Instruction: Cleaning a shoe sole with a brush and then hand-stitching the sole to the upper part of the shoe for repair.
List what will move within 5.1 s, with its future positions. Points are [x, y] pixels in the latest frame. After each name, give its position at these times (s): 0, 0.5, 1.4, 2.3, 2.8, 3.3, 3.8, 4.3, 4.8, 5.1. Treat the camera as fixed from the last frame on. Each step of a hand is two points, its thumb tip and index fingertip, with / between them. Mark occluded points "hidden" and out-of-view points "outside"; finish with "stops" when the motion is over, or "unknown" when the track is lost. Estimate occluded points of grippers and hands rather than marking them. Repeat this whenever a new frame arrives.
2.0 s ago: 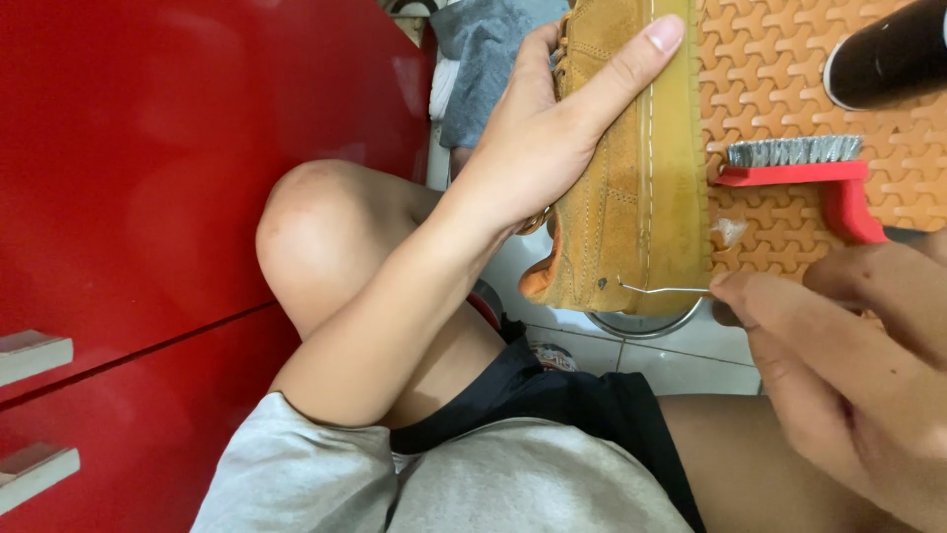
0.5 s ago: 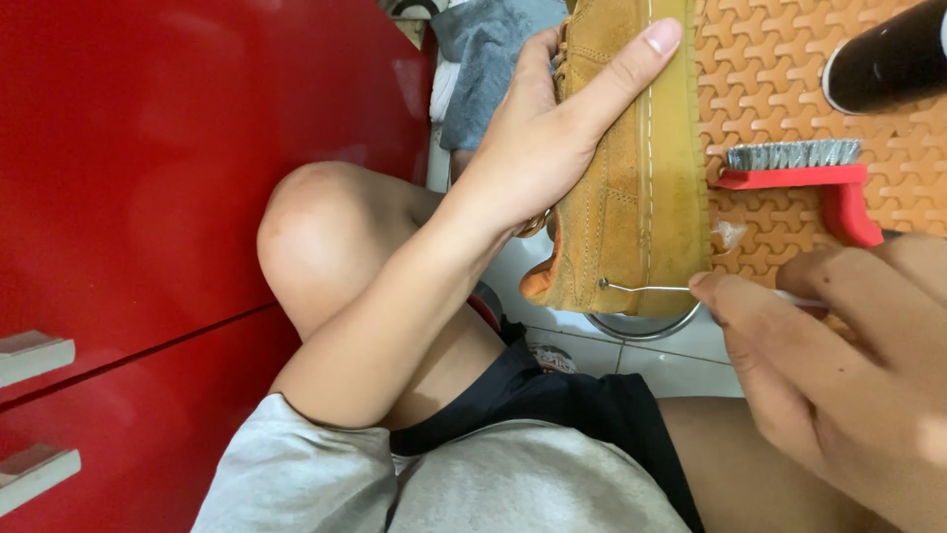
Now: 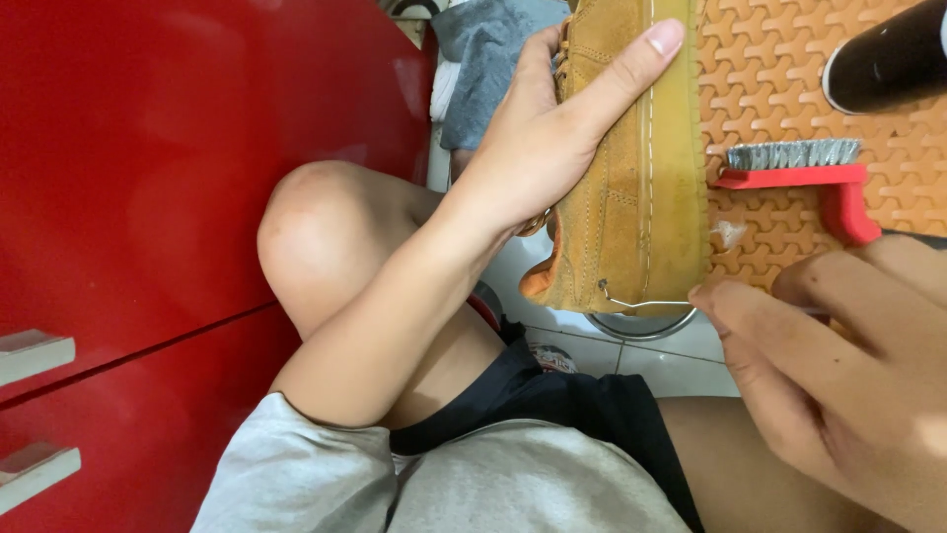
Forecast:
double-ended metal pick: [687, 303] [696, 279] [681, 301] [680, 301] [681, 303] [684, 303] [680, 292] [698, 294] [686, 297] [687, 301]
right hand: [744, 306]/[699, 292] [752, 289]/[717, 272] [734, 310]/[699, 290] [734, 303]/[700, 293] [735, 310]/[700, 293] [738, 301]/[704, 290] [732, 299]/[698, 289] [757, 302]/[721, 275] [733, 295]/[704, 288] [734, 306]/[706, 290]

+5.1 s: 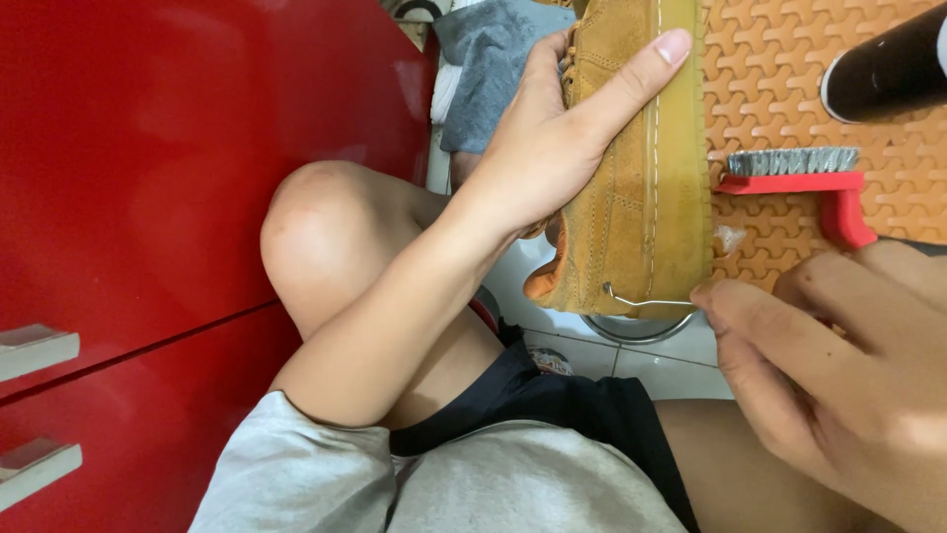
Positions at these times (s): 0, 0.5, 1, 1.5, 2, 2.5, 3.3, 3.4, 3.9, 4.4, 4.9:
double-ended metal pick: [688, 303] [683, 292] [691, 301] [689, 286] [711, 285] [638, 332] [617, 318] [617, 310] [791, 349] [764, 346] [668, 301]
right hand: [735, 309]/[707, 293] [729, 297]/[705, 284] [739, 308]/[709, 290] [733, 295]/[707, 275] [708, 288]/[698, 261] [631, 299]/[628, 292] [626, 284]/[643, 302] [629, 284]/[645, 301] [748, 348]/[755, 383] [749, 363]/[727, 318] [735, 325]/[689, 294]

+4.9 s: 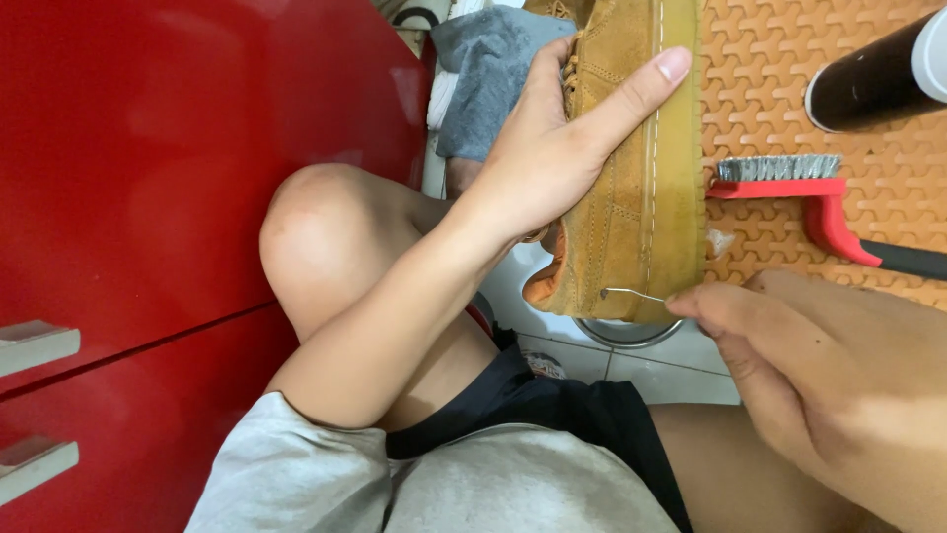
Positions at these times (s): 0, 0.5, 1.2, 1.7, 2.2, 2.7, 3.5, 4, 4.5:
right hand: [727, 324]/[683, 294] [722, 329]/[676, 297] [714, 344]/[669, 304] [719, 331]/[670, 302] [724, 326]/[681, 297] [732, 320]/[683, 291] stops

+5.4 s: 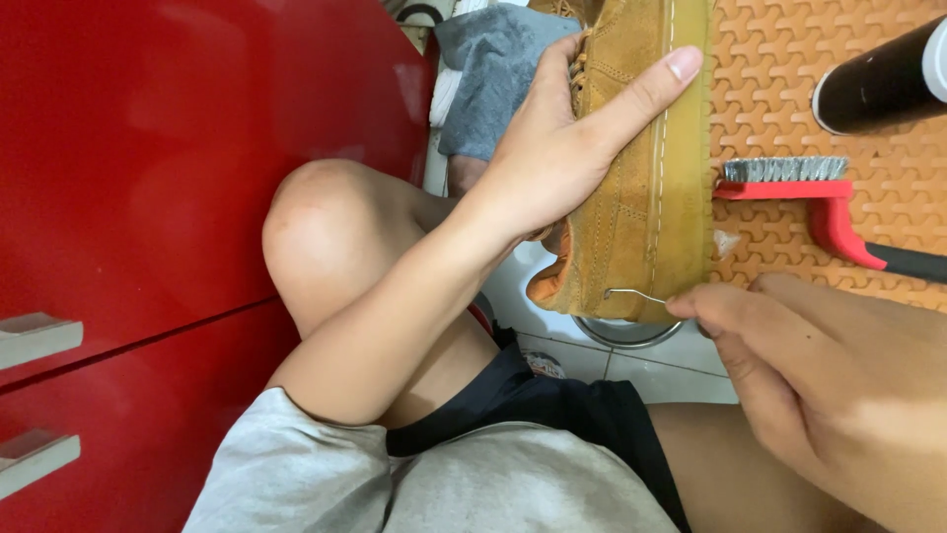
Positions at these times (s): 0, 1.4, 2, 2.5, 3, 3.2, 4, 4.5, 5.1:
tan suede shoe: [642, 169] [650, 158] [694, 115] [703, 138] [688, 136] [682, 135] [679, 143] [675, 126] [679, 128]
double-ended metal pick: [664, 302] [730, 275] [792, 270] [806, 296] [714, 312] [705, 314] [851, 336] [712, 322] [695, 310]
left hand: [679, 63]/[605, 42] [664, 87]/outside [714, 186]/[712, 183] [657, 76]/[654, 151] [555, 27]/[573, 21] [560, 33]/[560, 22] [658, 105]/[610, 43] [704, 138]/[625, 38] [703, 141]/[631, 40]
right hand: [724, 322]/[682, 298] [689, 258]/[668, 254] [747, 236]/[745, 219] [722, 286]/[742, 274] [698, 289]/[711, 292] [697, 285]/[711, 294] [806, 327]/[791, 360] [755, 335]/[733, 304] [755, 322]/[715, 302]

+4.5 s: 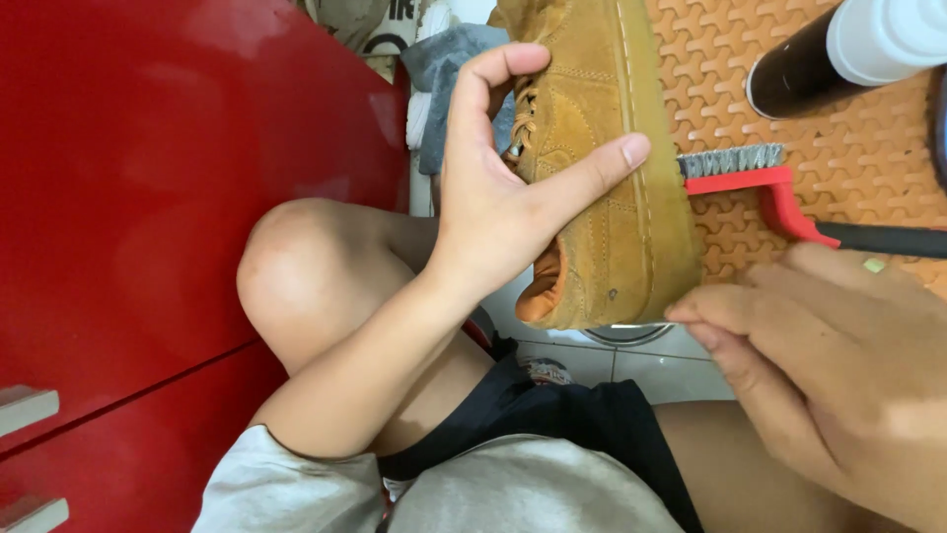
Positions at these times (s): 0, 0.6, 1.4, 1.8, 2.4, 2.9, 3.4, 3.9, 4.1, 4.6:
double-ended metal pick: [663, 324] [651, 312] [652, 307] [654, 305] [653, 308] [660, 291] [654, 304] [660, 293] [656, 294] [650, 294]
right hand: [703, 334]/[682, 305] [708, 319]/[669, 302] [706, 313]/[668, 298] [701, 307]/[671, 293] [709, 313]/[671, 298] [713, 293]/[682, 284] [705, 303]/[676, 294] [721, 299]/[677, 285] [708, 305]/[673, 288] [703, 309]/[669, 283]

